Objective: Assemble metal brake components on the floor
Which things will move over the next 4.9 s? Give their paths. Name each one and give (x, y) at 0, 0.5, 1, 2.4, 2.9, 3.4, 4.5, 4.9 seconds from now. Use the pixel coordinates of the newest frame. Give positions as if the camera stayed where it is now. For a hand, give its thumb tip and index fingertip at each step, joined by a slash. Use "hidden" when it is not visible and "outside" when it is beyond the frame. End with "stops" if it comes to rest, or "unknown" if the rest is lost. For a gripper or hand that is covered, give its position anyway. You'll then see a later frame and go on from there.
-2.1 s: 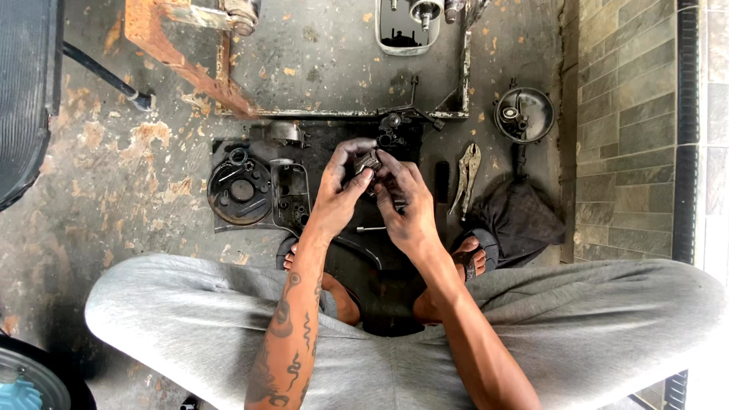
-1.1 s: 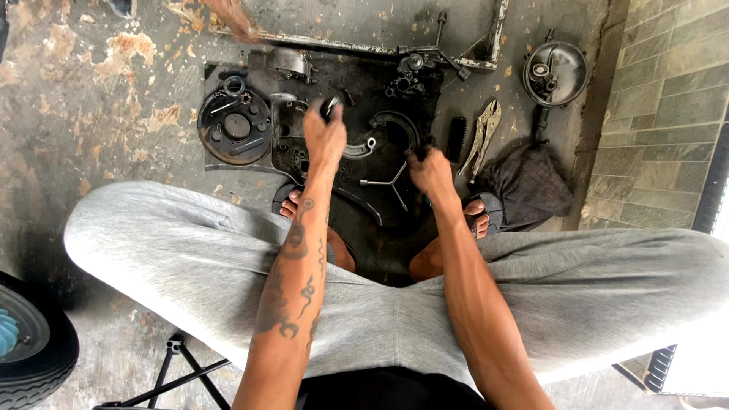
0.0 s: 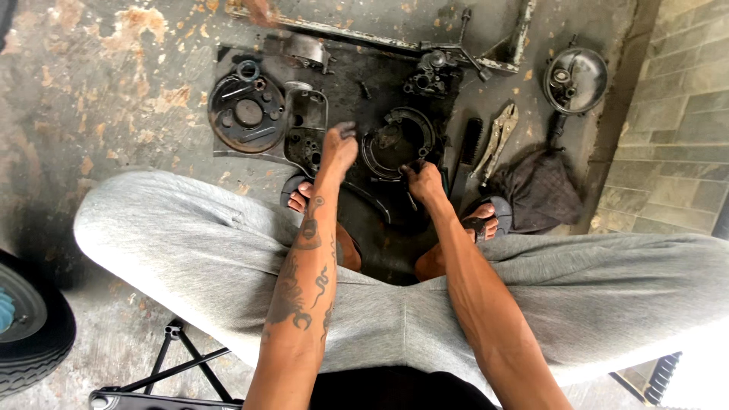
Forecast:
left hand: (352, 140)/(356, 125) (308, 131)/(314, 128) (349, 126)/(352, 125) (450, 120)/(455, 99) (437, 99)/(449, 90) (443, 111)/(452, 104) (443, 117)/(453, 108) (444, 116)/(450, 122)
right hand: (402, 165)/(406, 167) (397, 155)/(401, 156) (400, 158)/(403, 155) (461, 109)/(461, 101) (439, 118)/(450, 107) (451, 117)/(449, 124) (450, 133)/(443, 129) (462, 125)/(451, 100)

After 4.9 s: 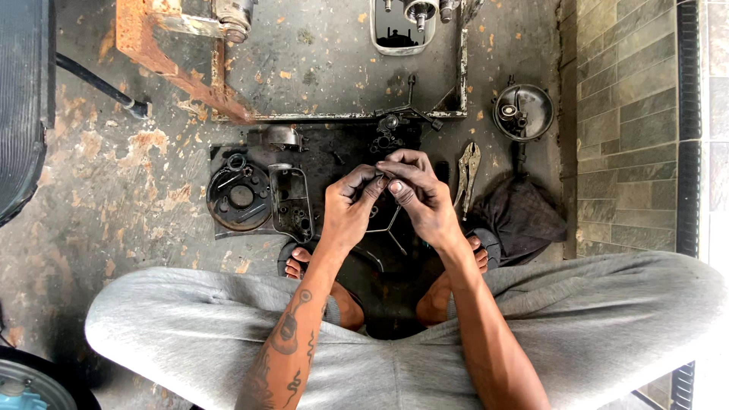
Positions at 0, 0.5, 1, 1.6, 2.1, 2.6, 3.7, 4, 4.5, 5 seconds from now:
curved metal brake shoe: (388, 173) (388, 173) (388, 173) (381, 178) (344, 161) (348, 169) (344, 188) (333, 193) stops
small metal clip: (384, 174) hidden hidden hidden hidden (375, 157) (360, 164) (348, 174) (330, 186) (327, 188)
left hand: (383, 177)/(389, 180) (347, 165)/(349, 161) (335, 182)/(334, 185) (335, 188)/(331, 192) (331, 151)/(332, 132) (337, 150)/(333, 139) (345, 168)/(337, 162) (341, 185)/(334, 172) (333, 190)/(328, 174) (335, 196)/(334, 173)
right hand: (394, 183)/(380, 164) (399, 179)/(403, 175) (394, 196)/(404, 195) (390, 179)/(394, 181) (377, 173)/(367, 179) (370, 166)/(375, 148) (361, 171)/(363, 154) (348, 183)/(350, 167) (327, 193)/(335, 177) (322, 195)/(334, 178)

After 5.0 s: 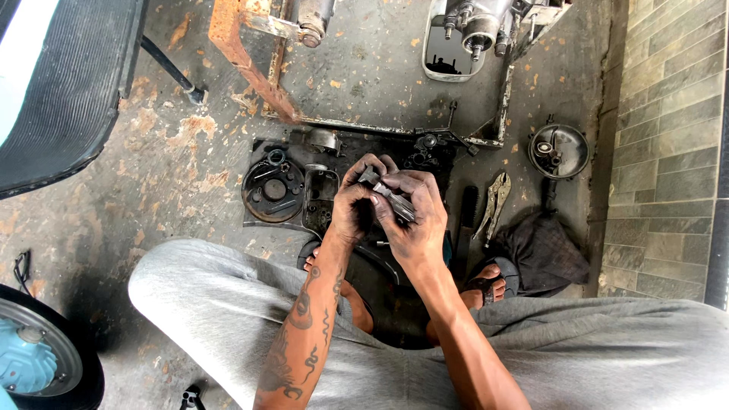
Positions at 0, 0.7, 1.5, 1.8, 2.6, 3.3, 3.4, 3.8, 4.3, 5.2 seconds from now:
small metal clip: (380, 187) (389, 186) hidden hidden (398, 173) (403, 173) (397, 182) (403, 172) (403, 173) (411, 171)
left hand: (382, 197)/(384, 176) (387, 193)/(383, 180) (406, 181)/(398, 165) (397, 176)/(388, 169) (404, 182)/(393, 169) (395, 183)/(391, 171) (396, 187)/(392, 176) (391, 174)/(393, 154) (391, 178)/(388, 163) (397, 181)/(398, 168)
right hand: (374, 193)/(388, 179) (381, 188)/(392, 178) (404, 180)/(404, 153) (401, 184)/(391, 173) (399, 181)/(403, 160) (403, 179)/(411, 170) (393, 186)/(404, 176) (400, 179)/(406, 166) (407, 178)/(406, 166) (415, 174)/(410, 166)

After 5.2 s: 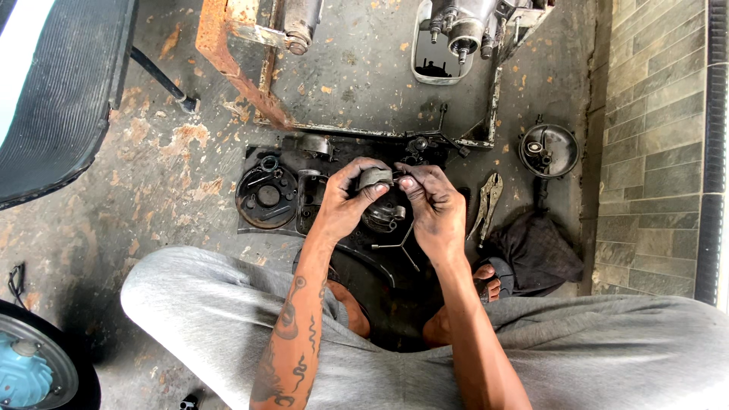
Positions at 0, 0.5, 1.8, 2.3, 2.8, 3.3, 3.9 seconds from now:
curved metal brake shoe: (377, 190) (375, 191) (380, 191) (379, 194) (381, 202) (377, 217) (381, 222)
small metal clip: (399, 174) (397, 179) (400, 173) (396, 176) (390, 179) (383, 181) hidden
left hand: (387, 184)/(387, 172) (387, 187)/(388, 178) (393, 185)/(396, 174) (391, 187)/(392, 176) (381, 188)/(381, 180) (372, 179)/(387, 173) (379, 172)/(395, 173)
right hand: (403, 177)/(398, 169) (403, 176)/(395, 177) (405, 173)/(399, 178) (397, 178)/(395, 183) (389, 182)/(387, 179) (387, 185)/(380, 156) (396, 187)/(380, 194)

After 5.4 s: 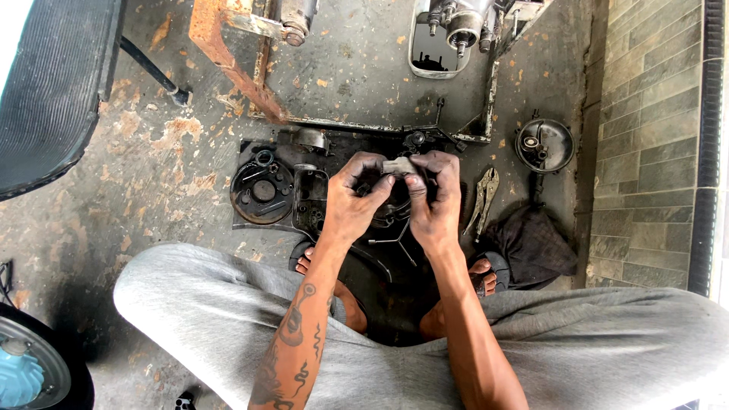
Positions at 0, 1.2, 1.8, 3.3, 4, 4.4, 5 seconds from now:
curved metal brake shoe: (379, 221) (379, 221) (379, 221) (349, 181) (344, 186) (345, 187) (357, 192)
curved metal brake shoe: (398, 178) (386, 166) (405, 177) (389, 180) (390, 180) (397, 187) (397, 187)
dark oval metal flange: hidden hidden (381, 204) (381, 204) (381, 204) (388, 201) (429, 199)
left hand: (392, 177)/(390, 169) (366, 159)/(360, 159) (357, 209)/(346, 212) (356, 202)/(348, 193) (348, 206)/(341, 201) (347, 208)/(342, 205) (353, 205)/(346, 204)
right hand: (411, 173)/(416, 159) (386, 187)/(387, 177) (412, 191)/(416, 192) (401, 210)/(409, 189) (389, 213)/(386, 203) (384, 202)/(390, 196) (434, 205)/(446, 201)

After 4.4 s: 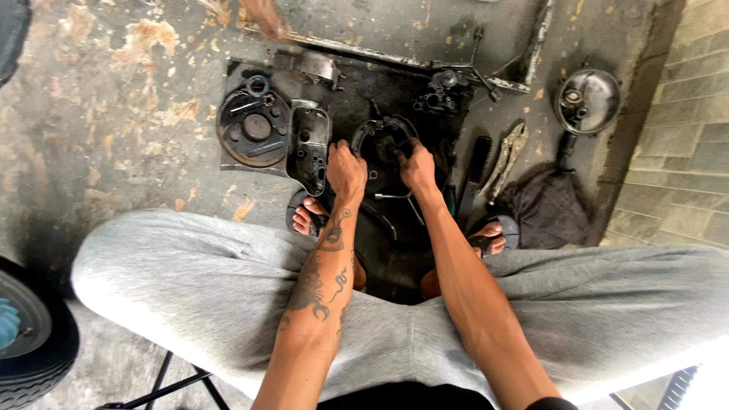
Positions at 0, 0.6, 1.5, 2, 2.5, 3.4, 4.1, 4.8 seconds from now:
dark oval metal flange: (398, 149) (443, 151) stops
left hand: (353, 155)/(347, 150) (360, 153)/(352, 150) (361, 166)/(359, 149) (353, 172)/(351, 168) (347, 192)/(347, 177) (357, 188)/(357, 181) (341, 152)/(337, 151) (374, 157)/(372, 154)
right hand: (395, 151)/(402, 144) (450, 159)/(463, 155) (414, 162)/(432, 154) (420, 164)/(435, 158) (414, 179)/(427, 170) (380, 191)/(386, 181) (345, 152)/(345, 149) (379, 157)/(382, 159)

